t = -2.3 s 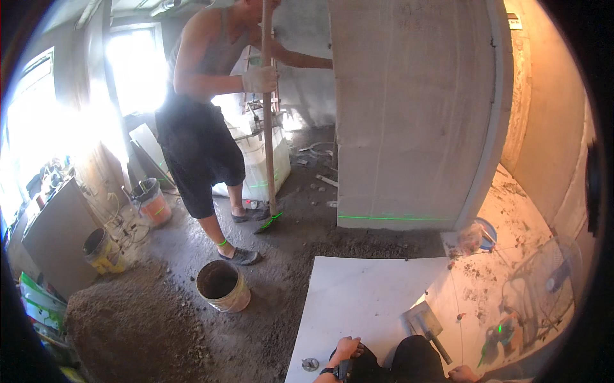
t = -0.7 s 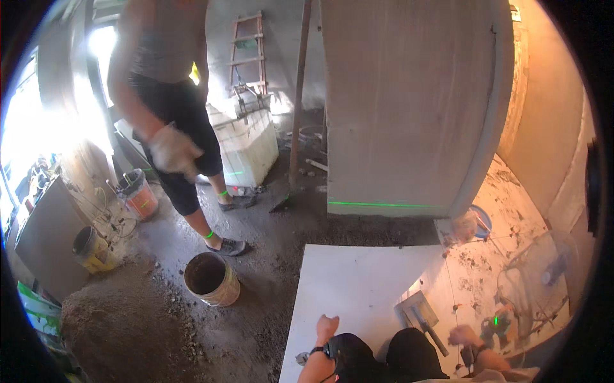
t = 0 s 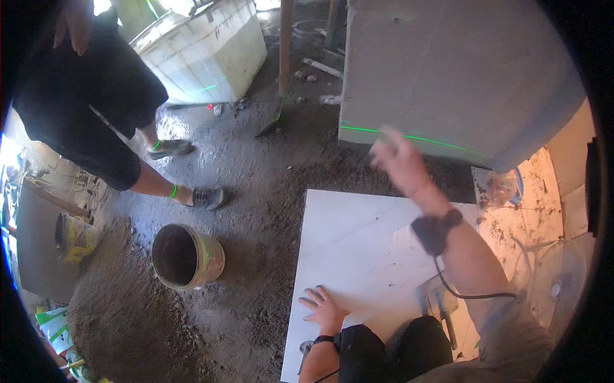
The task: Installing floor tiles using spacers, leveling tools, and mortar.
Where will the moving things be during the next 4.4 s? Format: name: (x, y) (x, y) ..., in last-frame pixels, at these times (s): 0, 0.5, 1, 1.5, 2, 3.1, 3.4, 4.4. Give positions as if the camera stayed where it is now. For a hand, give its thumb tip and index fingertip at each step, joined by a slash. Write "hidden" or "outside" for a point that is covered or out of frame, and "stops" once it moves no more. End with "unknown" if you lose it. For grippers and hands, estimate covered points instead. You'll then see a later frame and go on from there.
notched steel trowel with wooden handle: hidden hidden outside outside outside (493, 321) (493, 324) (482, 269)
left hand: (348, 309)/(318, 286) (344, 307)/(313, 286) (308, 286)/(299, 276) (332, 289)/(324, 282) (364, 319)/(355, 308) (452, 299)/(450, 284) (441, 293)/(438, 278) (344, 259)/(336, 248)
right hand: (378, 145)/(381, 129) (447, 329)/(450, 330) outside outside outside (470, 330)/(468, 332) (476, 328)/(469, 332) (460, 293)/(460, 291)

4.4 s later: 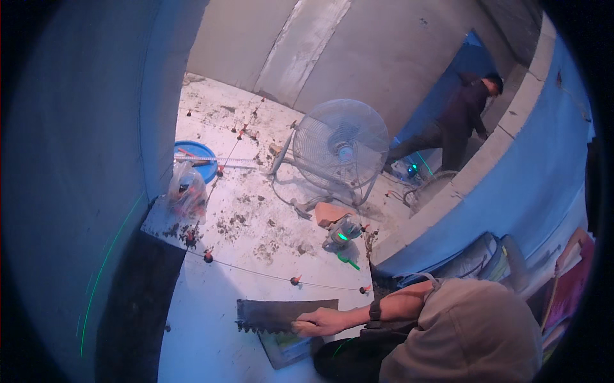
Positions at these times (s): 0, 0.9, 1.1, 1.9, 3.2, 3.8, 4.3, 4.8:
notched steel trowel with wooden handle: (286, 316) (159, 243) (156, 231) (136, 269) (134, 359) (120, 374) hidden (149, 354)
right hand: (303, 333)/(298, 325) (191, 256)/(187, 255) (177, 249)/(180, 246) (162, 273)/(164, 268) (146, 356)/(143, 344) (129, 366)/(123, 358) unknown

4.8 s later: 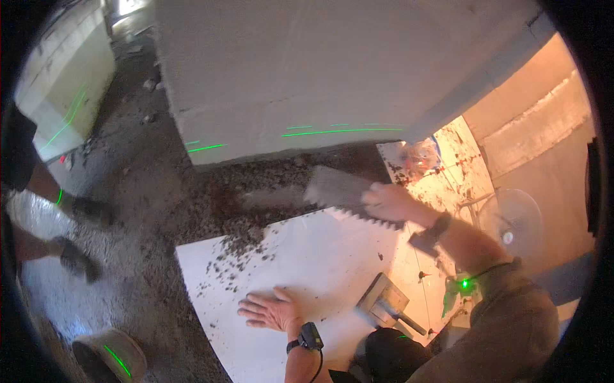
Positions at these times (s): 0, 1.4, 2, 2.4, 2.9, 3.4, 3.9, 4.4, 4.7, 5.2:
notched steel trowel with wooden handle: (353, 194) (363, 188) (396, 181) (405, 183) (349, 157) (331, 182) (271, 204) (213, 202) (165, 302) (339, 170)
right hand: (366, 207)/(369, 199) (369, 173)/(376, 172) (406, 162)/(404, 163) (408, 168)/(407, 169) (330, 178)/(330, 178) (350, 181)/(347, 177) (264, 211)/(262, 204) (211, 220)/(208, 210) (169, 326)/(161, 317) (331, 186)/(333, 174)

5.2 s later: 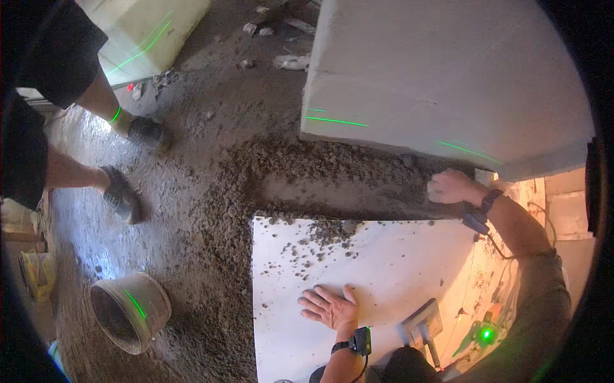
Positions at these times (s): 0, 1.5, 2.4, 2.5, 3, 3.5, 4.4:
notched steel trowel with wooden handle: (443, 187) (373, 172) (479, 182) (473, 178) (318, 141) (363, 174) (302, 205)
right hand: (431, 201)/(436, 188) (367, 172)/(361, 170) (479, 193)/(482, 192) (469, 184)/(474, 181) (294, 160)/(294, 157) (362, 188)/(366, 186) (336, 253)/(341, 227)

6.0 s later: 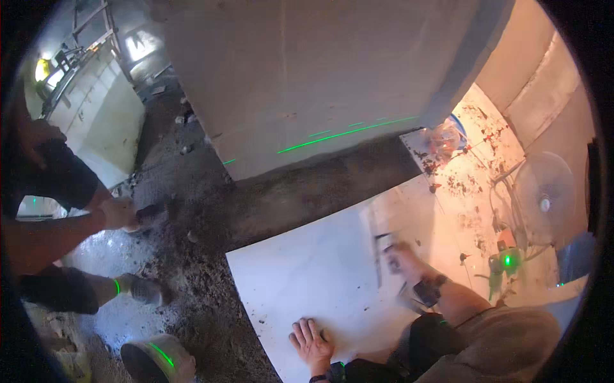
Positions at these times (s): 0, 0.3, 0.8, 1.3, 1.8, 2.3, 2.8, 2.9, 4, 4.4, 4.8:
notched steel trowel with wooden handle: (379, 249) (391, 239) (257, 239) (214, 201) (205, 153) (247, 259) (421, 313) (444, 308) (485, 318) (483, 312) (483, 323)
left hand: (323, 329)/(309, 321) (325, 328)/(310, 318) (327, 327)/(313, 317) (328, 327)/(315, 318) (328, 329)/(316, 320) (329, 330)/(316, 320) (311, 309)/(292, 301) (273, 272)/(262, 269) outside (328, 376)/(317, 370) (360, 382)/(335, 374)
right hand: (385, 252)/(384, 252) (399, 252)/(401, 253) (265, 237)/(273, 239) (214, 193)/(222, 195) (190, 142)/(198, 142) (247, 251)/(256, 249) (434, 305)/(439, 311) (456, 301)/(458, 306) (494, 310)/(495, 311) (492, 305)/(491, 307) (493, 315)/(491, 316)

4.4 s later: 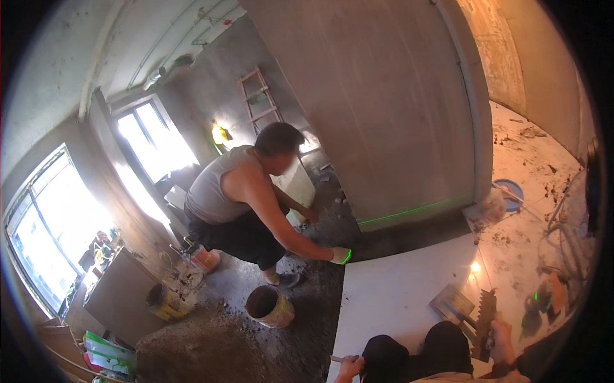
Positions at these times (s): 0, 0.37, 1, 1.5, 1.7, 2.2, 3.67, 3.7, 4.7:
notched steel trowel with wooden handle: (485, 325) (477, 328) (479, 328) (479, 330) (479, 330) (482, 327) (475, 334) stops
left hand: (363, 354)/(359, 351) (379, 367)/(368, 357) (380, 367)/(370, 356) (381, 367)/(370, 356) (381, 367)/(370, 356) (358, 295)/(339, 279) (386, 362)/(378, 350) stops
right hand: (494, 320)/(494, 323) (487, 323)/(488, 326) (488, 322)/(489, 325) (488, 323)/(489, 327) (489, 324)/(489, 327) (492, 323)/(491, 326) (486, 326)/(486, 329) stops

